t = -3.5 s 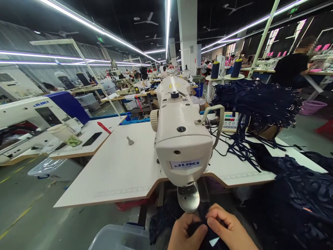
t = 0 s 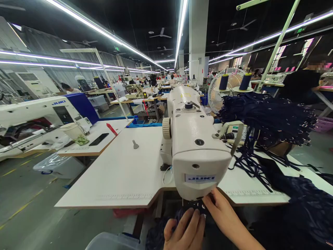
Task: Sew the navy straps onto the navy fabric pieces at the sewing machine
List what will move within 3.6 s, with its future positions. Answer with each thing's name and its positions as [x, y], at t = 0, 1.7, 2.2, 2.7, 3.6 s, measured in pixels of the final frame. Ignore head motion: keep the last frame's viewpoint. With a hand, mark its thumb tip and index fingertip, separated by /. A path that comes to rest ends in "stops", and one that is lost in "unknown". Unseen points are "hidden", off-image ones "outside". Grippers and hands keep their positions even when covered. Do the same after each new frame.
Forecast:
navy lace fabric piece: [197, 224] [206, 249] outside [207, 248] [201, 227]
navy strap with metal slider: [204, 203] [237, 237] [236, 239] [224, 221] [204, 201]
right hand: [202, 192]/[200, 195] [216, 245]/[215, 249] [214, 245]/[214, 249] [207, 224]/[205, 227] [202, 194]/[200, 197]

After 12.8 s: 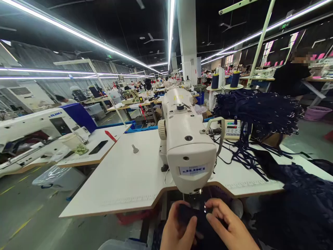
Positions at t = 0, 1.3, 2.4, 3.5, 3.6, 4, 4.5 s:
navy lace fabric piece: [198, 222] [198, 215] [198, 209] [198, 222] [195, 223] [202, 219] [200, 216]
left hand: [191, 211]/[183, 201] [197, 217]/[197, 203] [196, 216]/[194, 203] unknown
right hand: [207, 212]/[204, 208] [200, 190]/[192, 186] [200, 192]/[198, 198] [225, 208]/[227, 213] [222, 206]/[222, 213] [201, 200]/[198, 200] [201, 189]/[201, 189]

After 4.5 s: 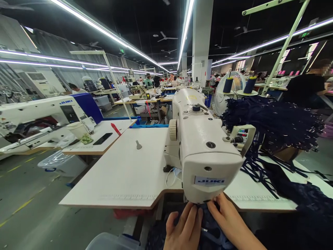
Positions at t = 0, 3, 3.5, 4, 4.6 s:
navy lace fabric piece: [205, 228] hidden hidden [210, 231] [210, 234]
second navy strap: hidden [237, 202] [224, 202] [221, 200] [211, 203]
right hand: [207, 197]/[206, 197] [246, 200]/[243, 208] [219, 204]/[222, 211] [215, 202]/[219, 207] [206, 198]/[209, 205]

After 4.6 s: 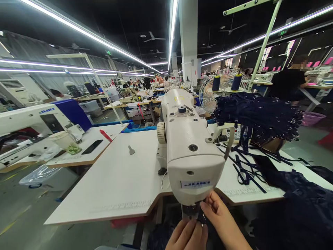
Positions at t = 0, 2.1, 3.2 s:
navy lace fabric piece: [204, 235] [198, 225] [200, 220]
second navy strap: [205, 203] [200, 208] [202, 206]
left hand: [202, 237]/[206, 229] [201, 236]/[204, 219] [206, 224]/[203, 211]
right hand: [200, 199]/[204, 205] [200, 196]/[196, 196] [198, 192]/[190, 186]

